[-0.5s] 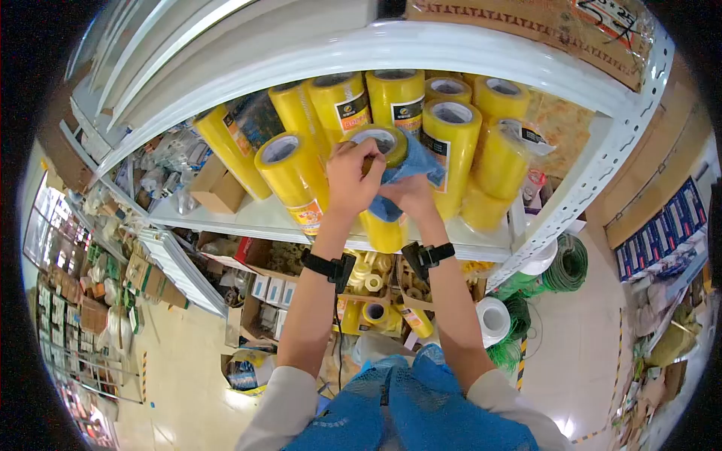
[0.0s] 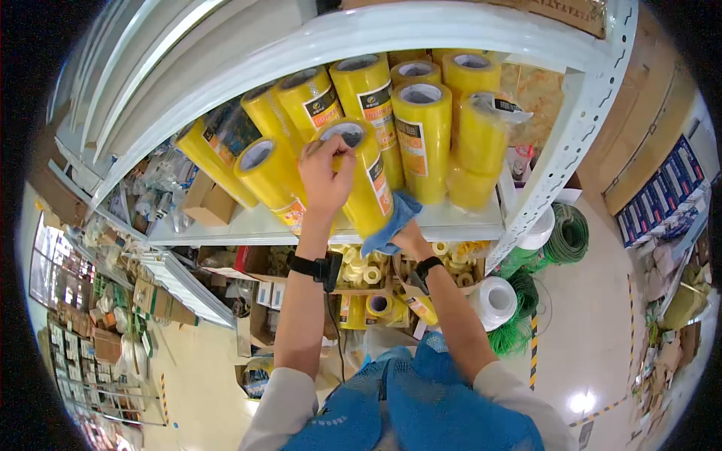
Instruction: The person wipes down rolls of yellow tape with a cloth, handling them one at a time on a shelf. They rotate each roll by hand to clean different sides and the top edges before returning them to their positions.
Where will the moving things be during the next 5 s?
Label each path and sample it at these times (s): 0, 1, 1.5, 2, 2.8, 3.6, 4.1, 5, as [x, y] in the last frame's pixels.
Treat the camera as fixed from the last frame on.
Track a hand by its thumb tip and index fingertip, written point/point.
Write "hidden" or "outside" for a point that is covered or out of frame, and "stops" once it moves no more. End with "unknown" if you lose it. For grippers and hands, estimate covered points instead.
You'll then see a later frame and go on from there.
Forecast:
blue cloth: [391, 223] [389, 225] [380, 197] [386, 214] [402, 222] [398, 224] [392, 187] [389, 213]
left hand: [349, 153]/[345, 155] [347, 152]/[344, 152] [348, 157]/[343, 151] [346, 153]/[339, 153] [376, 148]/[364, 149] [363, 149]/[361, 148] [361, 159]/[356, 150] [345, 156]/[353, 149]
right hand: [374, 235]/[385, 198] [374, 232]/[380, 201] [368, 203]/[376, 169] [370, 221]/[384, 186] [383, 239]/[389, 204] [378, 248]/[384, 214] [364, 210]/[369, 167] [375, 225]/[374, 196]

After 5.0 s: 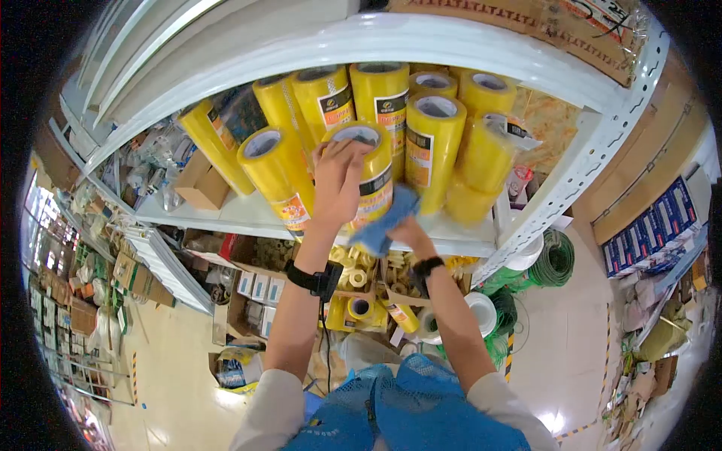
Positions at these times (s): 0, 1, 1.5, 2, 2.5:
blue cloth: [386, 220] [388, 226] [396, 194] [410, 222] [399, 147]
left hand: [359, 159]/[366, 153] [362, 166]/[363, 153] [366, 168]/[361, 151] [406, 176]/[379, 150] [377, 169]/[367, 150]
right hand: [371, 230]/[374, 201] [373, 236]/[376, 202] [360, 206]/[376, 171] [364, 243]/[375, 221] [360, 167]/[388, 122]

